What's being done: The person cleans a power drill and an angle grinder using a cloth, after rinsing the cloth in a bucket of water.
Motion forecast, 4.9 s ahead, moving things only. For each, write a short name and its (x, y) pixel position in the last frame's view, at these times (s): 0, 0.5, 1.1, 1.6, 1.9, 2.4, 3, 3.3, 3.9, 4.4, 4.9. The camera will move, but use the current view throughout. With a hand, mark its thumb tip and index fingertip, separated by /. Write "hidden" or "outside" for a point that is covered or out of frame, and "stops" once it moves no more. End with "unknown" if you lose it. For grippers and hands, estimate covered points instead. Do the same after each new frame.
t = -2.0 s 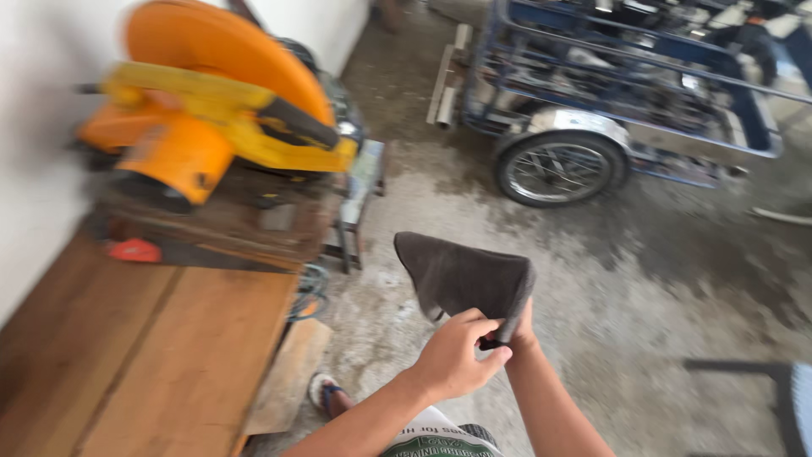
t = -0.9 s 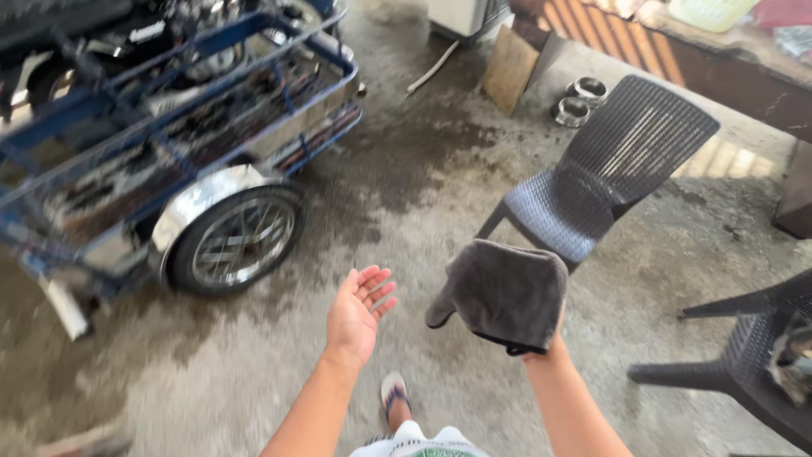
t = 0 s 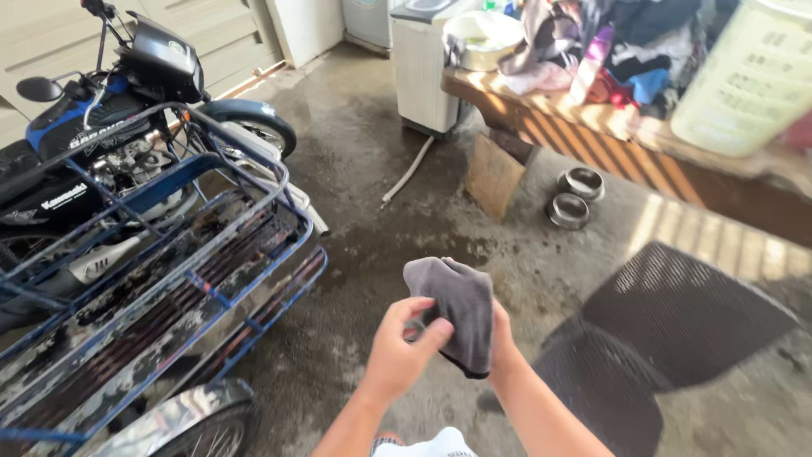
gray and yellow microfiber cloth: (454, 308) (437, 131) (464, 35) outside outside (489, 37) (490, 30) (494, 21) (491, 24) (492, 19) (495, 37)
left hand: (440, 324)/(429, 302) (425, 113)/(429, 118) (448, 31)/(448, 30) outside outside (470, 44)/(480, 40) (478, 40)/(485, 29) (480, 27)/(482, 27) (478, 39)/(484, 31) (487, 20)/(487, 24) (479, 50)/(485, 45)
right hand: (479, 288)/(452, 268) (454, 126)/(456, 119) (484, 36)/(485, 29) outside outside (484, 53)/(484, 48) (484, 43)/(486, 35) (492, 26)/(489, 24) (491, 29)/(486, 24) (497, 19)/(492, 18) (492, 46)/(492, 40)

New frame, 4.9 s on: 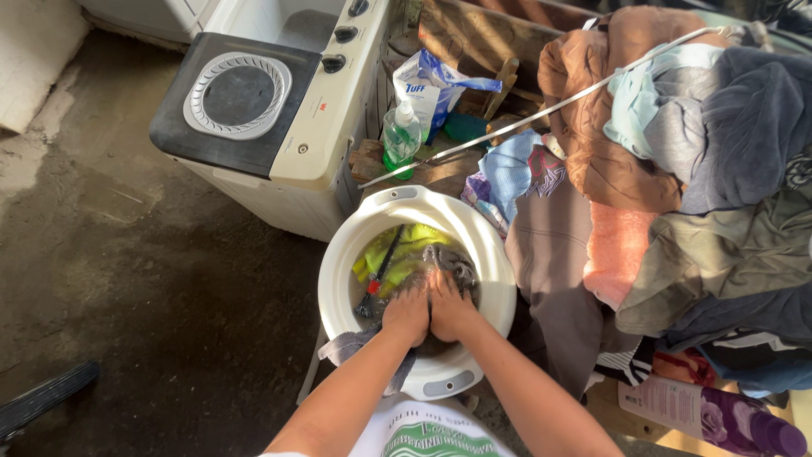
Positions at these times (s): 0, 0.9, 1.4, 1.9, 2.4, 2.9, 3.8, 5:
left hand: (415, 325)/(420, 286) (418, 300)/(428, 271) (425, 321)/(430, 277) (443, 260)/(440, 251) (428, 267)/(430, 257) (420, 290)/(427, 265) (431, 291)/(428, 274) (404, 258)/(401, 256)
right hand: (442, 314)/(433, 276) (447, 301)/(430, 257) (448, 317)/(434, 270) (466, 260)/(458, 237) (468, 271)/(467, 269) (444, 313)/(439, 288) (453, 294)/(447, 274) (457, 291)/(450, 278)

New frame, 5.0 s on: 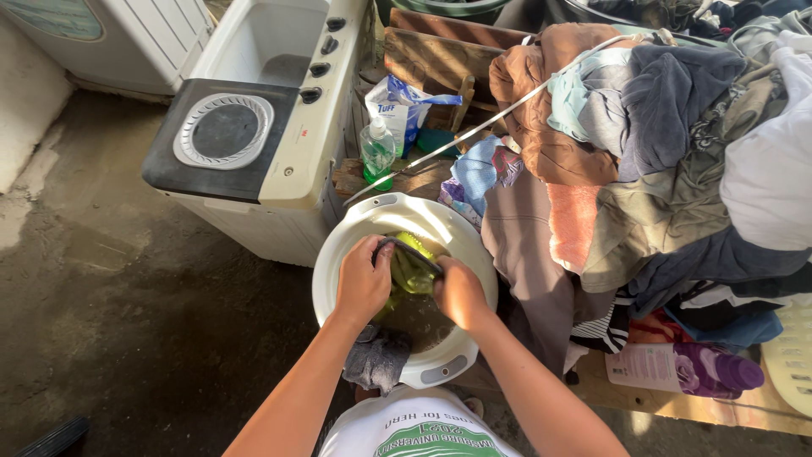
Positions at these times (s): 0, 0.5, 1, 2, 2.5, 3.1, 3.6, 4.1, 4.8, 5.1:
gray and yellow microfiber cloth: (411, 263) (404, 264) (405, 265) (406, 245) (405, 242) (402, 261) (399, 281) (405, 274) (404, 271) (405, 283)
left hand: (389, 245)/(387, 245) (407, 268)/(406, 279) (409, 299)/(392, 249) (404, 255)/(404, 233) (393, 250)/(391, 231) (420, 276)/(421, 250) (410, 279)/(419, 281) (423, 301)/(426, 285) (417, 275)/(414, 281) (425, 286)/(419, 288)
right hand: (442, 278)/(435, 267) (404, 285)/(401, 273) (420, 262)/(410, 239) (393, 272)/(403, 244) (413, 262)/(410, 239) (415, 247)/(406, 239) (411, 255)/(413, 236) (395, 262)/(409, 272) (417, 243)/(396, 235) (394, 250)/(398, 252)

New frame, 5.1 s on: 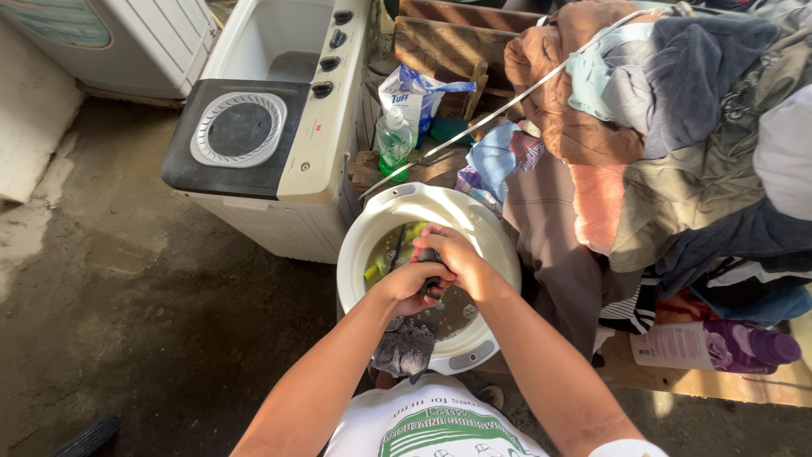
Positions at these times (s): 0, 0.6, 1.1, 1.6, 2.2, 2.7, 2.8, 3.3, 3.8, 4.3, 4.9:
gray and yellow microfiber cloth: (430, 270) (419, 244) (410, 252) (415, 246) (426, 251) (351, 387) outside outside outside outside hidden
left hand: (450, 272)/(443, 275) (429, 265)/(407, 251) (418, 268)/(408, 270) (419, 272)/(408, 270) (421, 274)/(416, 259) (385, 410)/(332, 377) outside/(316, 456) outside outside outside unknown
right hand: (417, 238)/(421, 240) (418, 227)/(424, 230) (428, 248)/(427, 221) (423, 263)/(420, 241) (448, 261)/(446, 258) (370, 383)/(326, 358) outside/(300, 422) outside outside outside unknown

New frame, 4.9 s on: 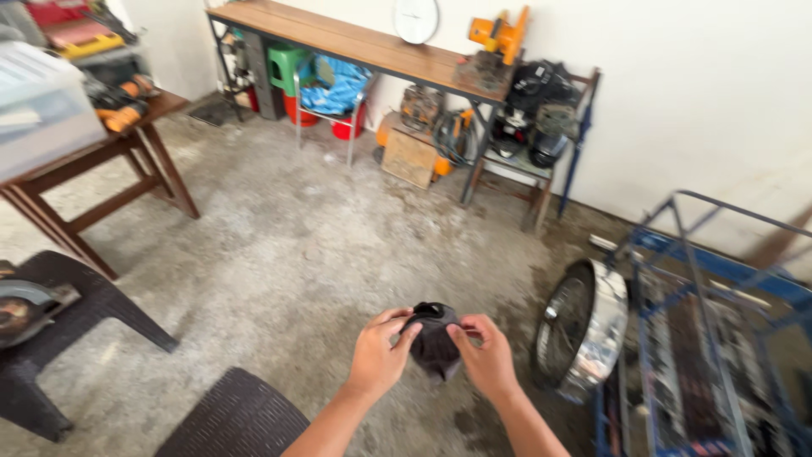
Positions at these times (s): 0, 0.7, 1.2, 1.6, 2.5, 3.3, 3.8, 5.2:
gray and yellow microfiber cloth: (434, 339) (344, 250) (326, 156) (256, 121) (182, 65) (176, 46) (166, 73) (157, 36)
orange cordless power drill: (123, 117) (123, 117) (123, 117) (123, 117) (123, 117) (123, 117) (122, 105) (129, 49)
left hand: (417, 326)/(413, 316) (350, 202)/(346, 208) (332, 148)/(330, 143) (264, 123)/(257, 118) (150, 95)/(148, 98) (121, 108)/(94, 98) (124, 88)/(101, 92) (131, 27)/(133, 34)
right hand: (453, 328)/(458, 325) (369, 234)/(369, 231) (329, 168)/(319, 174) (262, 124)/(253, 128) (183, 51)/(176, 54) (177, 36)/(171, 43) (171, 62)/(168, 68) (159, 32)/(155, 30)

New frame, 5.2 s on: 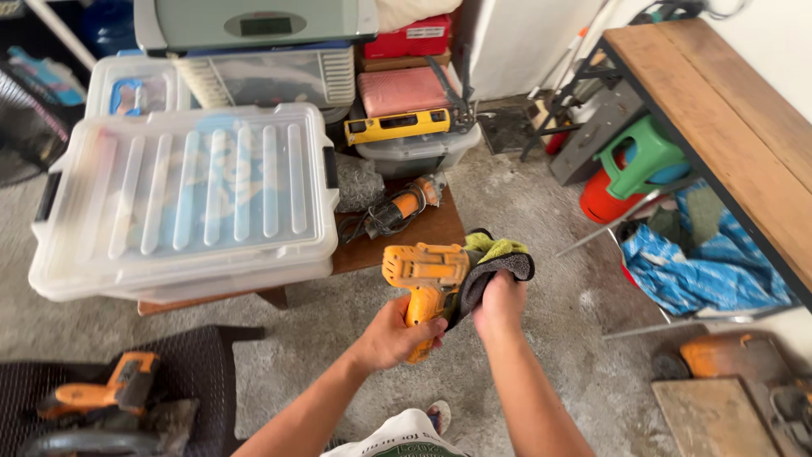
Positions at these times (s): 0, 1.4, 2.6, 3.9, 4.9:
gray and yellow microfiber cloth: (492, 267) (430, 318) (389, 296) (412, 280) (439, 289)
orange cordless power drill: (424, 279) (390, 304) hidden (406, 318) (404, 316)
left hand: (444, 324)/(440, 320) (365, 367)/(369, 354) (406, 362)/(411, 353) (413, 339)/(413, 340) (410, 346)/(408, 343)
right hand: (500, 263)/(498, 249) (434, 333)/(431, 276) (396, 284)/(426, 250) (382, 276)/(422, 247) (435, 283)/(442, 281)

